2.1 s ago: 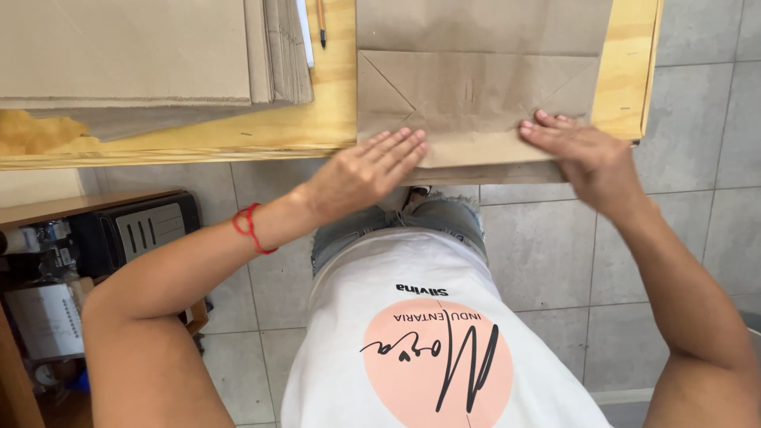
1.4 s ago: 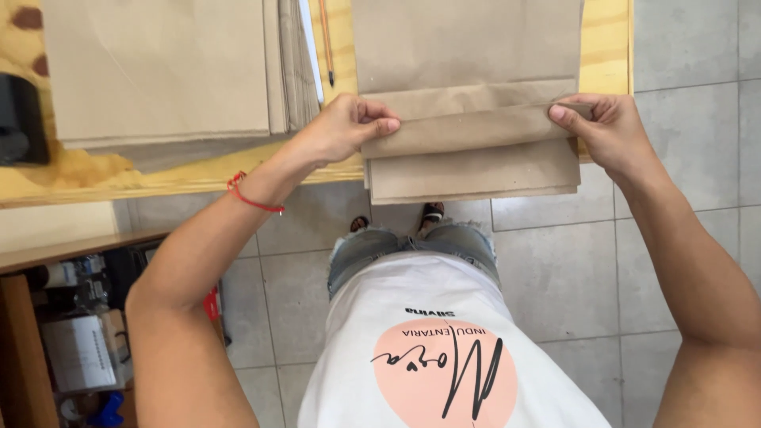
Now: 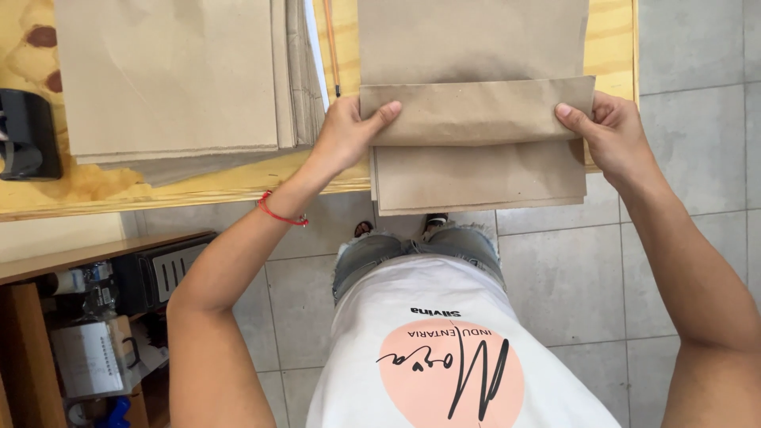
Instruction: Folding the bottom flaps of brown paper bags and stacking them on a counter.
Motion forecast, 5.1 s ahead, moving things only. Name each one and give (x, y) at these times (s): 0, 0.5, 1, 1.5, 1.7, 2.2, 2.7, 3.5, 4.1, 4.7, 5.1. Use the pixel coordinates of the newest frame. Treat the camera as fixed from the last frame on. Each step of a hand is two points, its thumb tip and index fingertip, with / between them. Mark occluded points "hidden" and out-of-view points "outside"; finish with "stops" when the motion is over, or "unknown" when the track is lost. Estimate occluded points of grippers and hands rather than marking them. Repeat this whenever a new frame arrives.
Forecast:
brown paper bag: (473, 69) (471, 60) (465, 39) (468, 36) (472, 40) (467, 41) (472, 85) (466, 39) (431, 323) (419, 310) (411, 305)
left hand: (398, 105)/(361, 116) (442, 105)/(464, 88) (436, 117)/(441, 101) (458, 89)/(451, 77) (457, 106)/(450, 34) (419, 78)/(439, 51) (408, 128)/(424, 105) (415, 33)/(427, 22) (346, 345)/(378, 307) (366, 329)/(392, 289) (345, 323)/(359, 288)
right hand: (560, 107)/(553, 113) (564, 105)/(562, 100) (508, 140)/(507, 103) (494, 124)/(504, 46) (497, 119)/(503, 66) (500, 99)/(496, 55) (542, 138)/(519, 105) (527, 99)/(522, 34) (536, 345)/(492, 325) (486, 346)/(456, 309) (473, 320)/(464, 297)

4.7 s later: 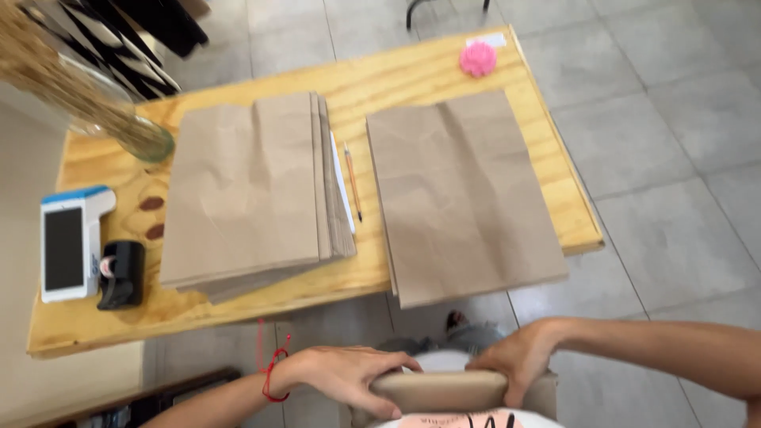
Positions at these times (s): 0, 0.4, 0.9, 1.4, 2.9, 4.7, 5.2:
brown paper bag: (442, 390) (437, 389) (434, 374) (419, 375) (394, 370) hidden (582, 390)
left hand: (396, 407)/(415, 374) (375, 414)/(385, 378) (396, 388)/(402, 355) (343, 337)/(356, 329) (376, 406)/(373, 355) (651, 405)/(672, 403) (535, 308)/(560, 323)
right hand: (510, 416)/(478, 391) (495, 397)/(483, 379) (457, 394)/(443, 367) (443, 419)/(422, 390) (319, 420)/(358, 354) unknown

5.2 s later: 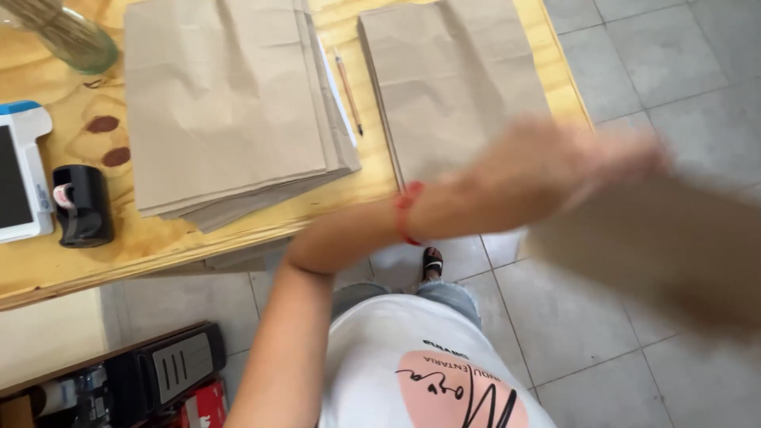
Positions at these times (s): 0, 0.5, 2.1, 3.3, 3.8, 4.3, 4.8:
brown paper bag: (648, 252) (485, 77) (472, 111) (454, 126) (481, 95) stops
brown paper bag: (224, 89) (224, 89) (224, 89) (224, 89) (224, 89) (190, 66) (223, 79)
left hand: (616, 174)/(638, 187) (447, 204)/(460, 190) (407, 96)/(387, 80) (406, 79)/(366, 59) (333, 177)/(306, 133) (264, 143)/(264, 135) (258, 126)/(251, 129)

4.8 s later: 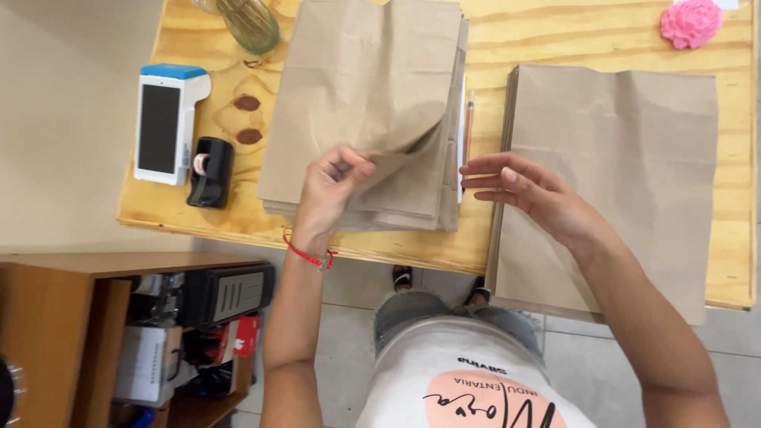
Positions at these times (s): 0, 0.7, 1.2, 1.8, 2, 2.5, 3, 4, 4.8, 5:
brown paper bag: (359, 101) (504, 208) (549, 225) (709, 179) (749, 189) outside (596, 188) (587, 208) (584, 200) (583, 198)
left hand: (375, 161)/(368, 162) (608, 368)/(610, 342) (472, 193)/(452, 178) (576, 130)/(546, 162) (615, 124)/(559, 164) (608, 58)/(561, 88) (484, 254)/(541, 217) (563, 268)/(593, 248) (512, 233)/(521, 229) (514, 225)/(514, 225)
right hand: (504, 168)/(471, 162) (620, 254)/(618, 209) (662, 187)/(662, 176) outside outside outside (700, 244)/(669, 248) (613, 279)/(593, 253) (645, 263)/(647, 256) (648, 245)/(655, 257)

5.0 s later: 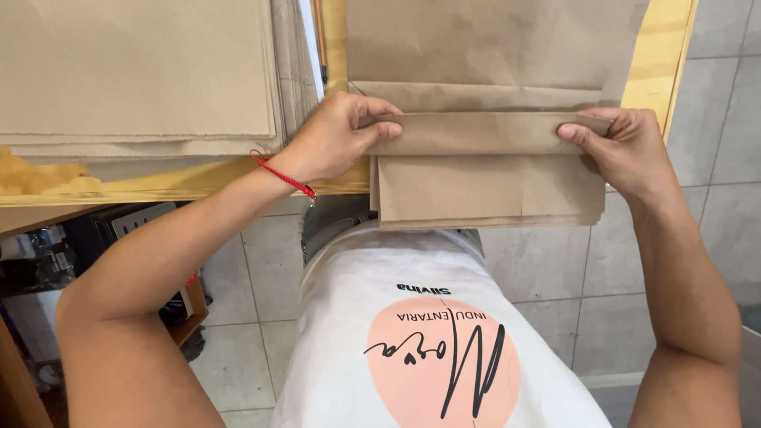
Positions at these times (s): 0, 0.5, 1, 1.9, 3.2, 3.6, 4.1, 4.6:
brown paper bag: (487, 71) (501, 97) (505, 108) (505, 76) (494, 124) (613, 130) (510, 61) (509, 69)
left hand: (399, 127)/(403, 123) (399, 195)/(413, 185) (398, 175)/(421, 170) (393, 140)/(389, 150) (387, 149)/(396, 152) outside outside outside
right hand: (560, 126)/(566, 141) (564, 182)/(537, 178) (567, 176)/(543, 179) (573, 177)/(572, 159) (586, 160)/(572, 165) outside (624, 5)/outside outside

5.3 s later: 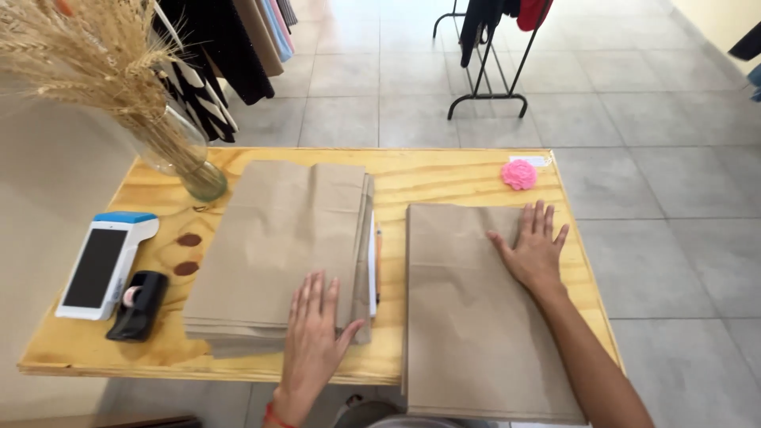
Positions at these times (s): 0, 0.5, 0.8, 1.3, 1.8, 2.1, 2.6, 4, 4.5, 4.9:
brown paper bag: (285, 240) (285, 240) (285, 240) (276, 234) (270, 238) (269, 221) (488, 300) (479, 287) (476, 279) (482, 279)
left hand: (366, 319)/(339, 277) (333, 331)/(327, 299) (321, 325)/(326, 299) (309, 302)/(311, 299) (309, 314)/(305, 312) (278, 260)/(277, 262) (506, 407)/(503, 372) (427, 349)/(443, 318) (465, 365)/(485, 338) (422, 356)/(456, 347)
right hand: (490, 232)/(528, 204) (474, 269)/(489, 227) (467, 286)/(478, 243) (469, 298)/(471, 253) (435, 308)/(425, 265) (439, 312)/(424, 275) (544, 297)/(538, 283) (546, 337)/(528, 331) (529, 373)/(501, 361) (533, 365)/(514, 355)

